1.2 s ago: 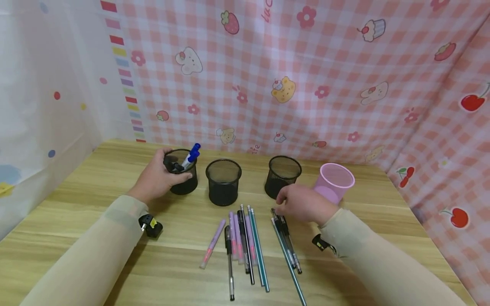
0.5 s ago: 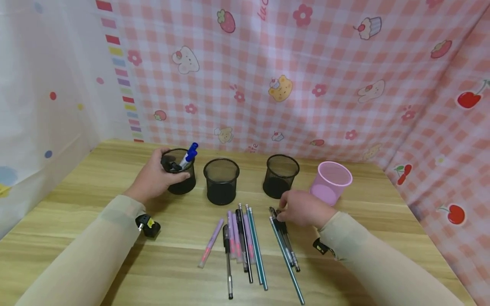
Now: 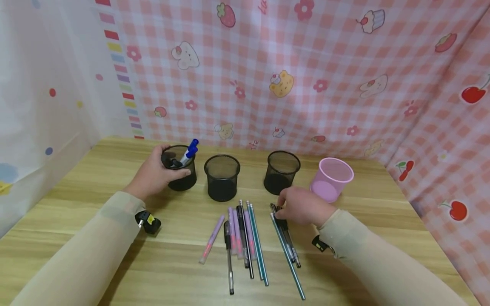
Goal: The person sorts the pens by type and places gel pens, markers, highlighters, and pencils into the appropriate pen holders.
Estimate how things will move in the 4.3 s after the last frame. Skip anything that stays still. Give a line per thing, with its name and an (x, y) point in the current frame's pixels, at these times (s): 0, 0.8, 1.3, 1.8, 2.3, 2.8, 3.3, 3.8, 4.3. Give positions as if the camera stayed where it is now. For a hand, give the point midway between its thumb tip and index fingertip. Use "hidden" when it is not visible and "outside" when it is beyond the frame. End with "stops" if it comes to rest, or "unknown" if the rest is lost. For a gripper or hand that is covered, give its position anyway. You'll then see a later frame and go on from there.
black gel pen: (289, 238) (289, 238) (289, 238) (290, 238) (292, 237) (296, 235) (291, 224) (288, 214) (275, 196)
left hand: (182, 156) (177, 140) (209, 148) (233, 162) (231, 162) (227, 165) unknown
right hand: (275, 210) (276, 208) (276, 208) (277, 209) (277, 210) (277, 209) (275, 196) (273, 187) (271, 170)

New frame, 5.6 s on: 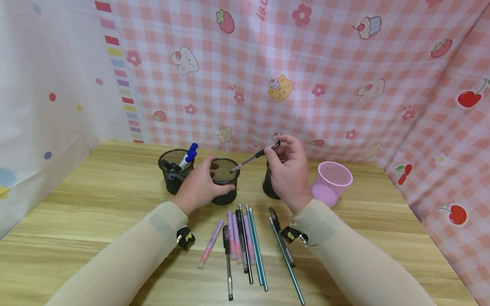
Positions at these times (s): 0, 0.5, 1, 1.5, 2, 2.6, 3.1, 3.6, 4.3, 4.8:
black gel pen: (255, 156) (250, 160) (246, 165) (241, 170) (236, 174) (230, 174) stops
right hand: (268, 144) (262, 149) (258, 151) (254, 156) (251, 159) (251, 162) (253, 172) (263, 202) (270, 210) (270, 211)

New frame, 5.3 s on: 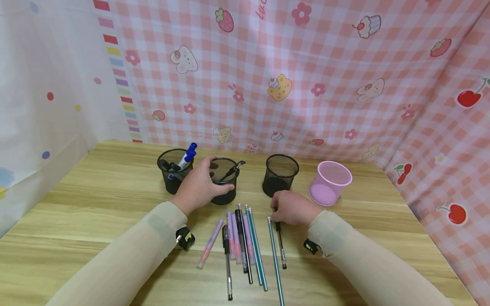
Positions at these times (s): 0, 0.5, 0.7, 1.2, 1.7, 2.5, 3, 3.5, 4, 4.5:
black gel pen: (279, 239) (280, 239) (279, 235) (274, 222) (266, 202) (255, 171) (253, 161) (249, 161) (246, 166) (240, 171)
right hand: (269, 211) (270, 210) (270, 206) (266, 194) (266, 176) (269, 157) (269, 149) (264, 152) (260, 155) (256, 159)

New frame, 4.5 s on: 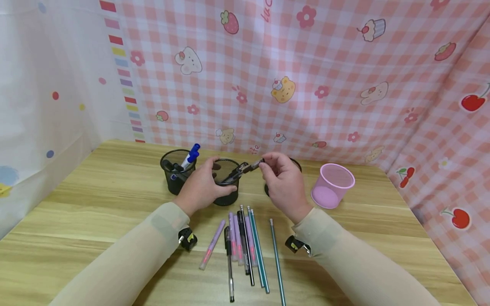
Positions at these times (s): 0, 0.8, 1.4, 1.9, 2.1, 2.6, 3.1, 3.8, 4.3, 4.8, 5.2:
black gel pen: (243, 172) (233, 175) stops
black gel pen: (243, 243) (243, 243) (243, 243) (243, 243) (243, 243) (243, 243) (244, 243) (247, 242) (248, 243) (254, 242) (254, 237)
right hand: (259, 160) (255, 166) (260, 183) (257, 193) (252, 196) (236, 211) (241, 217) (243, 221) (244, 222) (247, 219) (247, 210)

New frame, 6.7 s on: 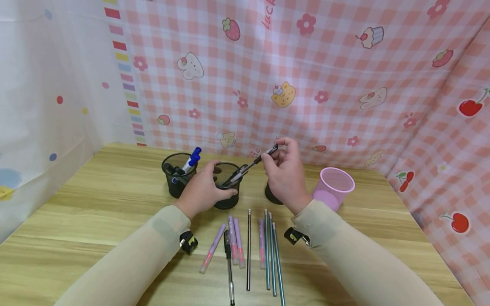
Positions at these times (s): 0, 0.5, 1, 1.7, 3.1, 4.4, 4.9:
black gel pen: (254, 162) (252, 164) (249, 167) (242, 174) (236, 178) stops
right hand: (266, 149) (262, 152) (259, 155) (254, 161) (230, 210) (223, 247) (224, 249)

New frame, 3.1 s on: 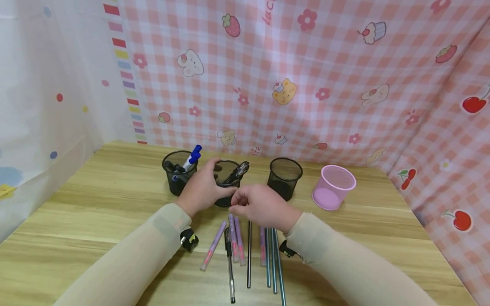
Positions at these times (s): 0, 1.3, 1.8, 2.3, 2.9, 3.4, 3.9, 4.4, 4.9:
black gel pen: (230, 264) (230, 264) (231, 265) (235, 262) (234, 261) (241, 258) (240, 255) (243, 240) (245, 212)
right hand: (230, 208) (223, 244) (225, 247) (231, 245) (230, 242) (231, 235) (231, 231) (236, 207) (246, 184)

